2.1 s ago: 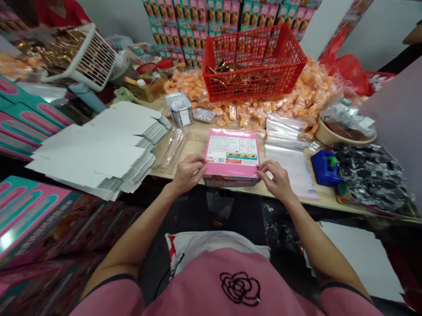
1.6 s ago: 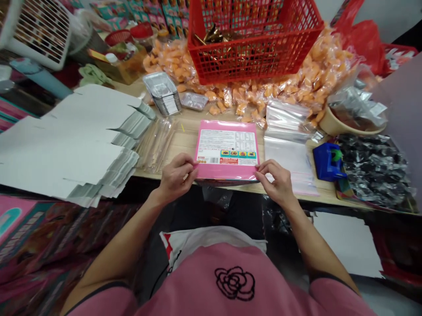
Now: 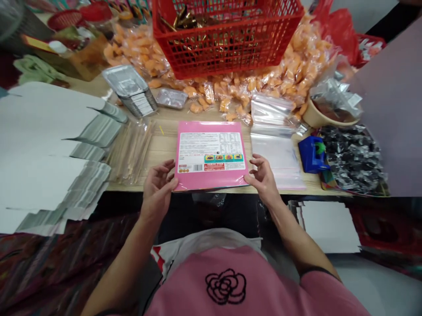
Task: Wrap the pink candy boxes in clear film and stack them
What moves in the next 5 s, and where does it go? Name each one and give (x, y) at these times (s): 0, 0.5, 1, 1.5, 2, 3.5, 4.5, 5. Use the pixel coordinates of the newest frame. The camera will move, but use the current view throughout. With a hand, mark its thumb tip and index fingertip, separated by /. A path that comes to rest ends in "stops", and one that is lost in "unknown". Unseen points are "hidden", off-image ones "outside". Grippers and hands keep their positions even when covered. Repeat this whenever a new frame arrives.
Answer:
film-wrapped bundle of pink and teal candy boxes: (211, 156) (212, 157) (211, 159) (213, 157) (218, 177) (210, 161) (210, 161) (208, 155)
left hand: (180, 180)/(167, 172) (171, 178)/(174, 173) (210, 209)/(216, 188) (188, 209)/(165, 174) (125, 188)/(174, 160) (146, 175)/(156, 140) (179, 134)/(175, 137) (174, 135)/(171, 135)
right hand: (243, 176)/(252, 165) (249, 174)/(242, 166) (205, 215)/(201, 192) (239, 199)/(258, 170) (270, 154)/(244, 143) unknown

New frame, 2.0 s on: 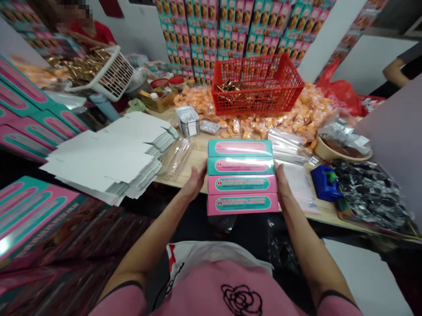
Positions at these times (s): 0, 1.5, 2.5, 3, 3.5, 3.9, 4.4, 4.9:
film-wrapped bundle of pink and teal candy boxes: (241, 177) (236, 166) (236, 166) (236, 160) (232, 155) stops
left hand: (191, 164)/(214, 158) (200, 161)/(204, 146) (223, 141)/(218, 144) (222, 140)/(217, 141) (223, 181)/(225, 167) (229, 173)/(228, 167) (232, 174)/(232, 169) (230, 171)/(230, 171)

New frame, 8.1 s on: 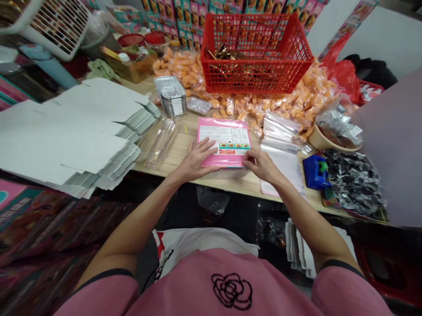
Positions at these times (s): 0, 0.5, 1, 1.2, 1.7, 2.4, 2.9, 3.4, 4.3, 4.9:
left hand: (220, 169)/(219, 150) (219, 168)/(220, 151) (219, 175)/(220, 150) (218, 175)/(219, 151) (219, 176)/(220, 152) (208, 165)/(207, 168) (209, 167)/(211, 163) (206, 167)/(207, 170) (204, 171)/(203, 175) (203, 169)/(202, 173)
right hand: (245, 163)/(247, 165) (257, 164)/(258, 166) (249, 163)/(251, 166) (248, 169)/(249, 172) (247, 185)/(249, 188) (253, 174)/(254, 176) (253, 175)/(254, 177) (252, 176)/(253, 178) (249, 177)/(259, 155) (231, 167)/(230, 171)

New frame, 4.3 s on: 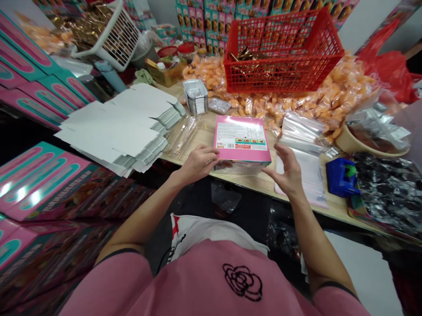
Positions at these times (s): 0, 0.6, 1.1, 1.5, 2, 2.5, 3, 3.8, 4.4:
left hand: (218, 160)/(217, 164) (218, 158)/(217, 162) (217, 156)/(216, 160) (217, 155)/(215, 160) (217, 151)/(215, 157) (218, 152)/(211, 156) (215, 151)/(214, 150) (225, 153)/(221, 155) (224, 152)/(227, 154)
right hand: (261, 169)/(272, 148) (244, 158)/(243, 163) (240, 166)/(243, 156) (243, 154)/(243, 158) (242, 153)/(244, 156) stops

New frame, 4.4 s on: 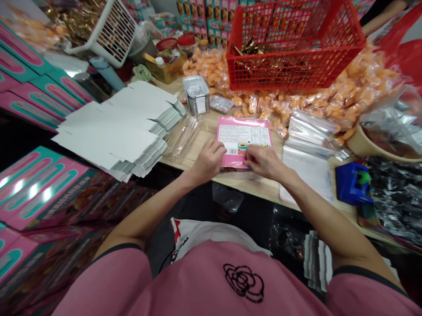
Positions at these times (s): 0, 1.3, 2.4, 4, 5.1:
film-wrapped bundle of pink and teal candy boxes: (244, 145) (244, 144) (244, 147) (238, 156) hidden
left hand: (226, 160)/(230, 162) (241, 182)/(251, 172) (219, 186)/(206, 156) (225, 188)/(216, 170) unknown
right hand: (247, 161)/(250, 163) (271, 161)/(276, 165) (269, 177)/(283, 159) (247, 186)/(249, 181) unknown

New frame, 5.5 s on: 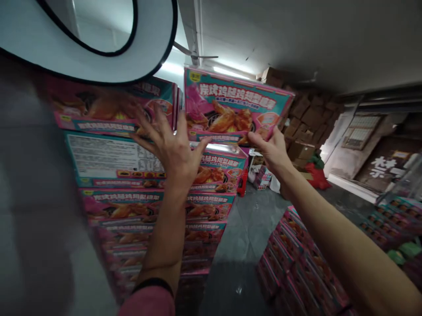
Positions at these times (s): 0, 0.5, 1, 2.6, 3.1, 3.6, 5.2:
film-wrapped bundle of pink and teal candy boxes: (234, 108) (216, 119) hidden hidden hidden hidden hidden
left hand: (210, 139)/(187, 115) (199, 153)/(161, 128) (308, 289)/(306, 271) outside/(367, 303) outside outside unknown
right hand: (247, 135)/(255, 121) (237, 143)/(236, 133) (275, 274)/(279, 257) outside outside outside unknown

